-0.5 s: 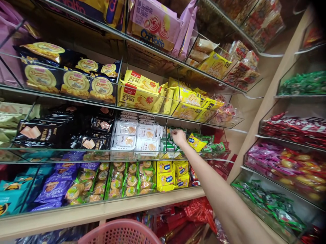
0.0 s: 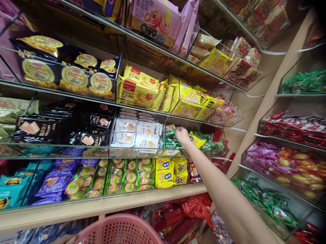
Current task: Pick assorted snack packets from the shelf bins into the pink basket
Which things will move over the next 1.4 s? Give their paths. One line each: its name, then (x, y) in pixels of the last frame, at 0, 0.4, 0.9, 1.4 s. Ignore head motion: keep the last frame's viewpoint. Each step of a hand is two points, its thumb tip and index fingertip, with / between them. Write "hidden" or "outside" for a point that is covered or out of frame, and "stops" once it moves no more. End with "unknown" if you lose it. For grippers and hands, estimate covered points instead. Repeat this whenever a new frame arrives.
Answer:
green and white cracker packet: (171, 130) (181, 134) (141, 229) outside
right hand: (174, 128)/(173, 130) (187, 134)/(186, 135) (147, 205)/(150, 212) (131, 242)/(128, 227)

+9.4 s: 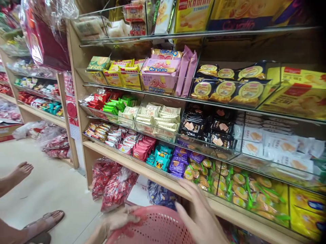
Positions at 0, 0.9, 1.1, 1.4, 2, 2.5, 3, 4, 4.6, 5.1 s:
pink plastic basket: (151, 229) (158, 215) (158, 220) outside outside outside outside outside outside outside
stack of pink-red snack packets: (144, 147) (142, 145) (140, 146) (142, 146) (143, 148) (152, 157) (178, 216) outside outside hidden
left hand: (142, 222)/(147, 213) (145, 212)/(150, 208) (145, 212)/(150, 207) (144, 211)/(148, 207) (144, 212)/(148, 208) (144, 212)/(148, 208) (147, 212)/(151, 208) (149, 213)/(153, 209) stops
right hand: (184, 203)/(182, 181) (135, 156)/(141, 142) (134, 158)/(140, 142) (136, 158)/(140, 142) (139, 154)/(143, 138) (147, 168)/(150, 144) (178, 228)/(171, 203) outside outside unknown

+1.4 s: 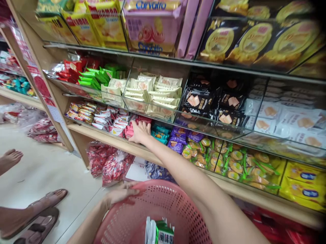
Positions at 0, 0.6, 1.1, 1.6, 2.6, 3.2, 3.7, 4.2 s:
pink plastic basket: (153, 218) (157, 226) (159, 237) (160, 243) outside outside outside (158, 232)
stack of pink-red snack packets: (133, 128) (135, 131) (145, 142) (176, 199) outside outside hidden hidden
left hand: (140, 192)/(144, 186) (141, 192)/(145, 187) (141, 192)/(145, 188) (143, 192)/(148, 187) (146, 193)/(149, 188) (149, 194)/(151, 188) (148, 194)/(151, 187) (143, 193)/(148, 188)
right hand: (129, 141)/(132, 124) (132, 137)/(135, 119) (141, 153)/(143, 126) (176, 207)/(167, 182) outside/(195, 241) outside unknown

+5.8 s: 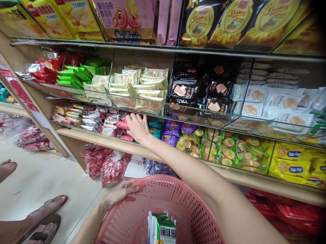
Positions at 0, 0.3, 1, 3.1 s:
pink plastic basket: (159, 216) (162, 237) outside (162, 236)
small bunch of pink-red snack packets: (125, 125) (145, 151) outside outside
right hand: (128, 128)/(127, 121) (147, 159)/(145, 142) outside unknown

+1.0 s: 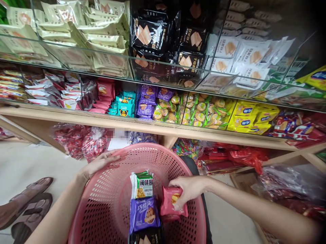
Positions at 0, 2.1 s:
pink plastic basket: (139, 201) (140, 187)

